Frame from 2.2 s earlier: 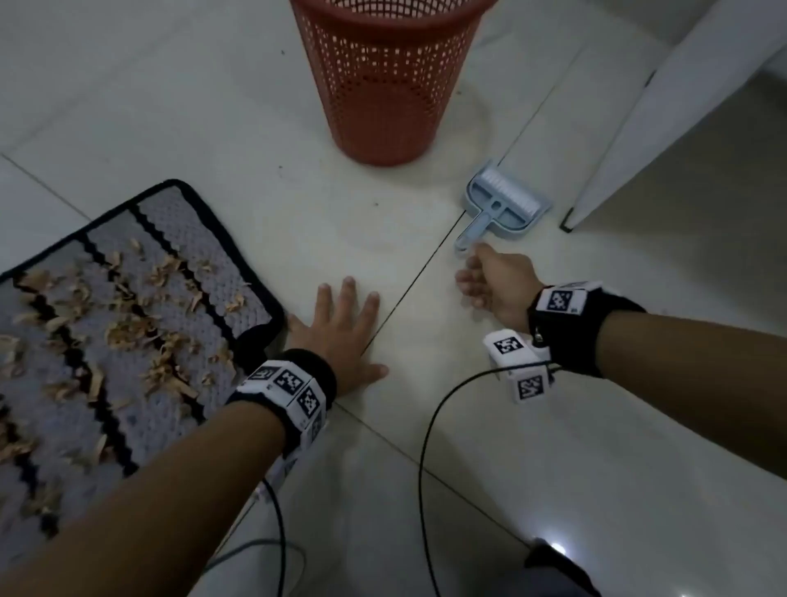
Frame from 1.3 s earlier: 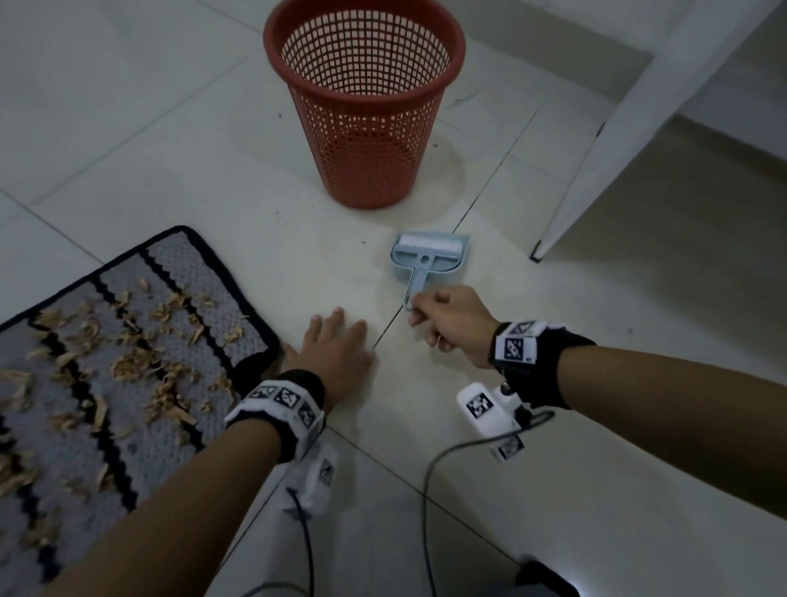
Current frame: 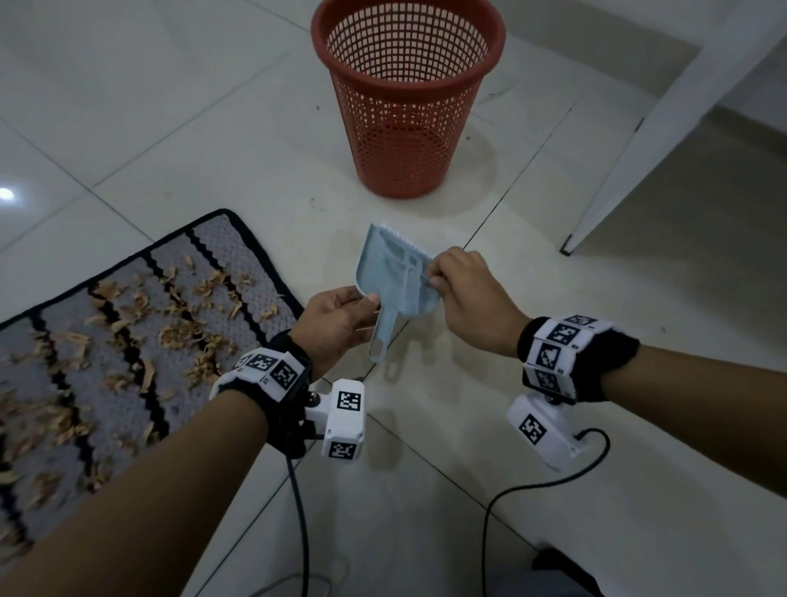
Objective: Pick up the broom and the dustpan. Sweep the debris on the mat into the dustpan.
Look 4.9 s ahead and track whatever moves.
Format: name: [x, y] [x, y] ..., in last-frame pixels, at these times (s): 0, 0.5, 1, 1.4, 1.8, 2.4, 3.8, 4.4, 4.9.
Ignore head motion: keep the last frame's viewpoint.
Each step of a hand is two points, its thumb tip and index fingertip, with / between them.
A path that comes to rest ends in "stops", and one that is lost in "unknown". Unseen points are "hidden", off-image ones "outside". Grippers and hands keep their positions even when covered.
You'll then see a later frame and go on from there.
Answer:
light blue dustpan: [393, 276] [243, 344] outside outside outside outside outside outside outside
small blue hand brush: [407, 252] [271, 274] outside outside outside outside outside outside outside
brown wood shavings: [166, 338] [166, 338] [166, 338] [166, 338] [166, 338] [166, 338] [58, 502] [79, 496] [74, 505]
left hand: [377, 299]/[384, 303] [205, 359]/[225, 346] outside outside outside outside outside outside outside
right hand: [437, 279]/[433, 288] [281, 271]/[297, 288] outside outside outside outside outside outside outside

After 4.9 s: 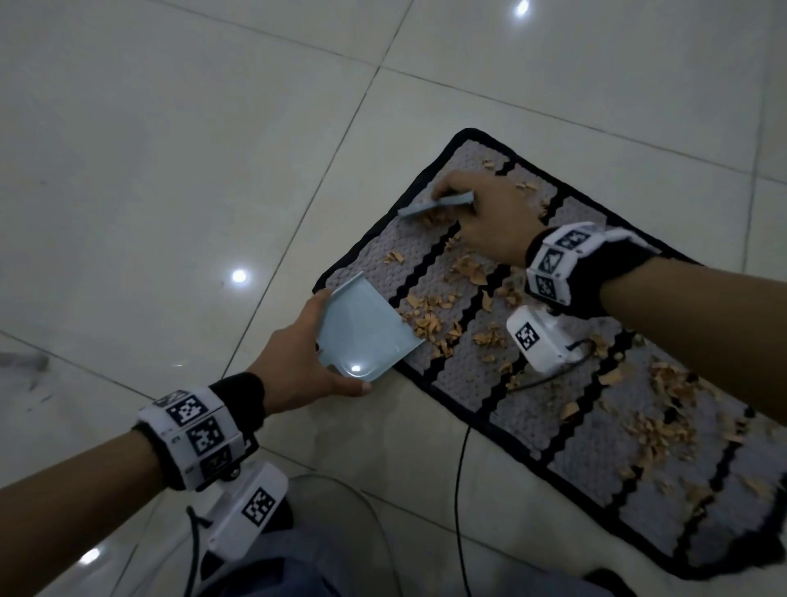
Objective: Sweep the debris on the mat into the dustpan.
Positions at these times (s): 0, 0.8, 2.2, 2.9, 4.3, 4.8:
light blue dustpan: [364, 330] [366, 329] [397, 334] [418, 319] [379, 297] [384, 292]
small blue hand brush: [430, 207] [424, 260] [491, 233] [441, 289] [466, 224] [447, 230]
brown wood shavings: [434, 316] [432, 318] [447, 281] [418, 321] [383, 311] [384, 305]
left hand: [371, 386]/[332, 288] [371, 387]/[332, 287] [416, 391]/[366, 297] [441, 367]/[388, 282] [387, 348]/[342, 259] [392, 342]/[348, 257]
right hand: [459, 205]/[437, 203] [458, 263]/[434, 255] [496, 237]/[497, 249] [450, 287]/[450, 295] [490, 215]/[465, 215] [486, 227]/[452, 223]

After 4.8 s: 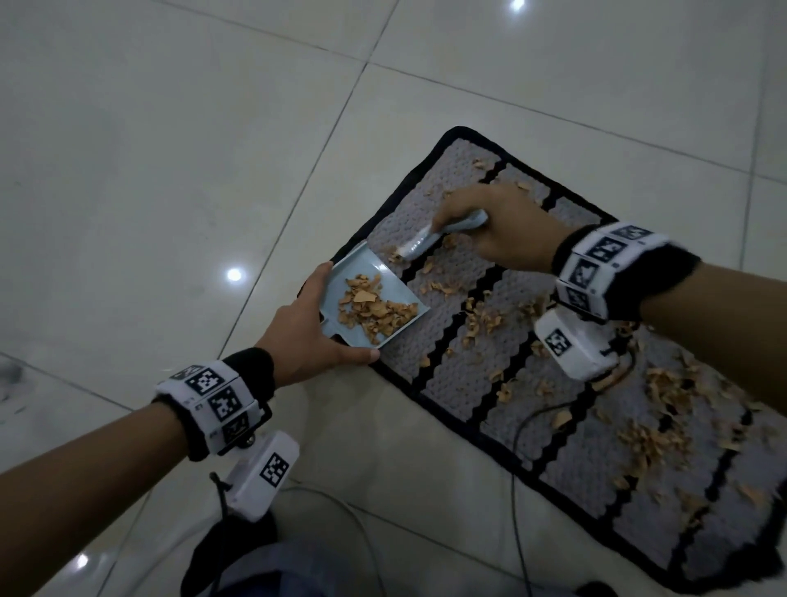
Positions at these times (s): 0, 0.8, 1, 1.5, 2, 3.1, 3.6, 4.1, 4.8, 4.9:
light blue dustpan: [370, 299] [407, 273] [411, 270] [414, 271] [397, 285] [415, 280] [419, 283] [419, 280] [409, 275] [408, 276]
small blue hand brush: [434, 234] [484, 151] [461, 207] [475, 160] [452, 195] [468, 176] [516, 223] [516, 194] [427, 249] [427, 253]
brown wood shavings: [374, 309] [410, 281] [414, 277] [417, 278] [399, 292] [417, 289] [421, 290] [421, 287] [410, 285] [410, 286]
left hand: [377, 351]/[332, 262] [416, 319]/[367, 231] [421, 315]/[374, 229] [422, 315]/[378, 230] [403, 335]/[365, 245] [422, 326]/[376, 238] [424, 332]/[387, 244] [425, 328]/[386, 235] stops
right hand: [475, 231]/[440, 227] [501, 152]/[495, 148] [482, 222]/[469, 209] [492, 158]/[481, 156] [479, 198]/[455, 193] [491, 175]/[469, 171] [546, 221]/[520, 213] [525, 206]/[515, 204] [434, 266]/[429, 238] [436, 268]/[429, 243]

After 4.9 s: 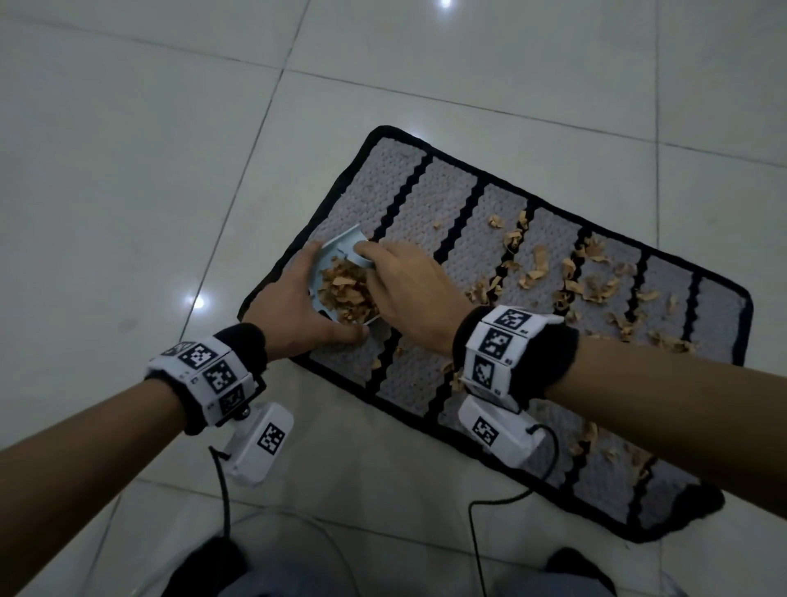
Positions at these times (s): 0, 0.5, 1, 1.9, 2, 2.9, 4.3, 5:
light blue dustpan: [346, 279] [353, 296] [334, 360] [319, 403] [319, 402] [308, 376] [373, 361] [394, 366]
small blue hand brush: [359, 255] [417, 233] [381, 245] [388, 321] [391, 322] [394, 281] [506, 168] [448, 237]
brown wood shavings: [348, 289] [349, 307] [332, 371] [317, 414] [318, 413] [305, 389] [371, 371] [390, 376]
left hand: [370, 332]/[325, 242] [361, 354]/[312, 253] [350, 423]/[291, 317] [337, 469]/[278, 359] [339, 468]/[279, 359] [327, 435]/[262, 335] [384, 422]/[339, 322] [405, 427]/[349, 328]
right hand: [369, 269]/[360, 244] [427, 216]/[412, 214] [402, 245]/[379, 238] [396, 312]/[394, 328] [403, 316]/[404, 331] [402, 270]/[402, 268] [523, 164]/[514, 162] [469, 237]/[455, 232]

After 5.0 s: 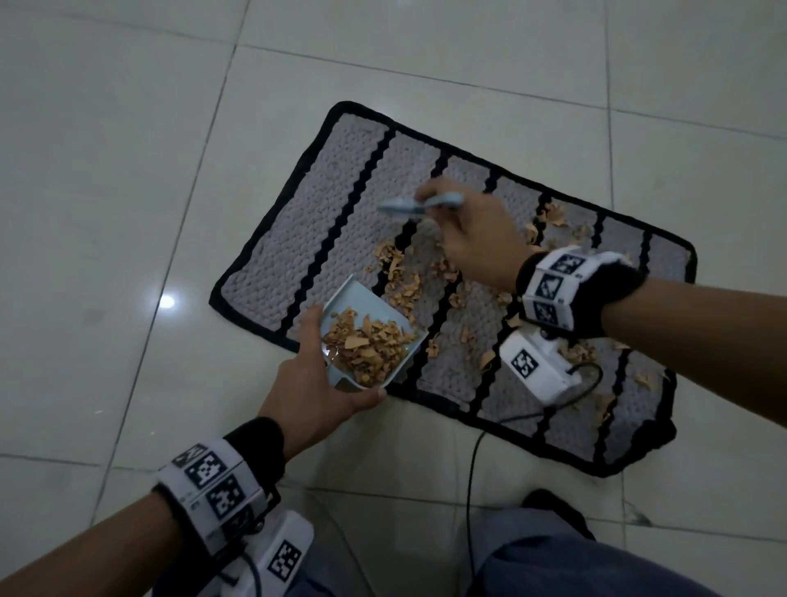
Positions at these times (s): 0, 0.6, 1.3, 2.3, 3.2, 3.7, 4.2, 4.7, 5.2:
light blue dustpan: [370, 335] [377, 342] [383, 319] [375, 309] [409, 303] [406, 303] [415, 296] [418, 290] [407, 291]
small blue hand brush: [414, 206] [386, 235] [400, 263] [516, 177] [475, 227] [431, 269] [467, 245] [489, 188] [423, 252]
brown wood shavings: [368, 345] [376, 352] [382, 324] [368, 314] [403, 310] [403, 309] [412, 301] [417, 293] [404, 294]
left hand: [384, 390]/[324, 302] [400, 392]/[333, 316] [400, 369]/[337, 282] [361, 369]/[359, 252] [413, 358]/[376, 258] [418, 360]/[372, 259] [420, 349]/[378, 254] [427, 345]/[385, 248] [425, 342]/[385, 246]
right hand: [435, 204]/[421, 200] [415, 234]/[391, 231] [410, 262]/[404, 266] [528, 175]/[522, 165] [480, 234]/[476, 241] [437, 281]/[429, 263] [478, 235]/[467, 239] [493, 196]/[487, 197] [430, 266]/[422, 243]

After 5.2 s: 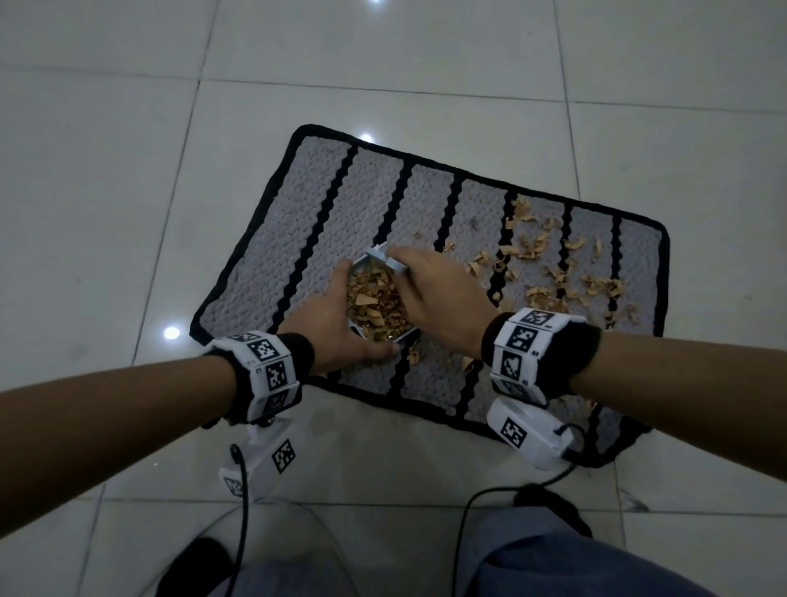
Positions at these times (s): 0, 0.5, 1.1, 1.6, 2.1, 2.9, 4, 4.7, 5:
light blue dustpan: [379, 298] [390, 293] [387, 293] [382, 297] [355, 350] [366, 351] [384, 351] [395, 348] [409, 331]
small blue hand brush: [387, 259] [465, 202] [412, 246] [430, 240] [501, 285] [398, 302] [439, 239] [414, 304] [436, 283]
brown wood shavings: [376, 302] [388, 296] [386, 296] [381, 300] [353, 353] [364, 353] [381, 352] [395, 351] [407, 335]
left hand: [400, 346]/[355, 256] [396, 346]/[353, 251] [403, 340]/[360, 254] [378, 349]/[347, 250] [343, 411]/[334, 295] [360, 408]/[344, 296] [394, 409]/[345, 305] [417, 400]/[359, 319] [416, 389]/[369, 297]
right hand: [395, 271]/[387, 250] [474, 198]/[469, 208] [416, 251]/[411, 255] [443, 220]/[427, 214] [497, 263]/[511, 273] [385, 315]/[398, 305] [451, 238]/[449, 239] [415, 306]/[427, 322] [442, 273]/[453, 294]

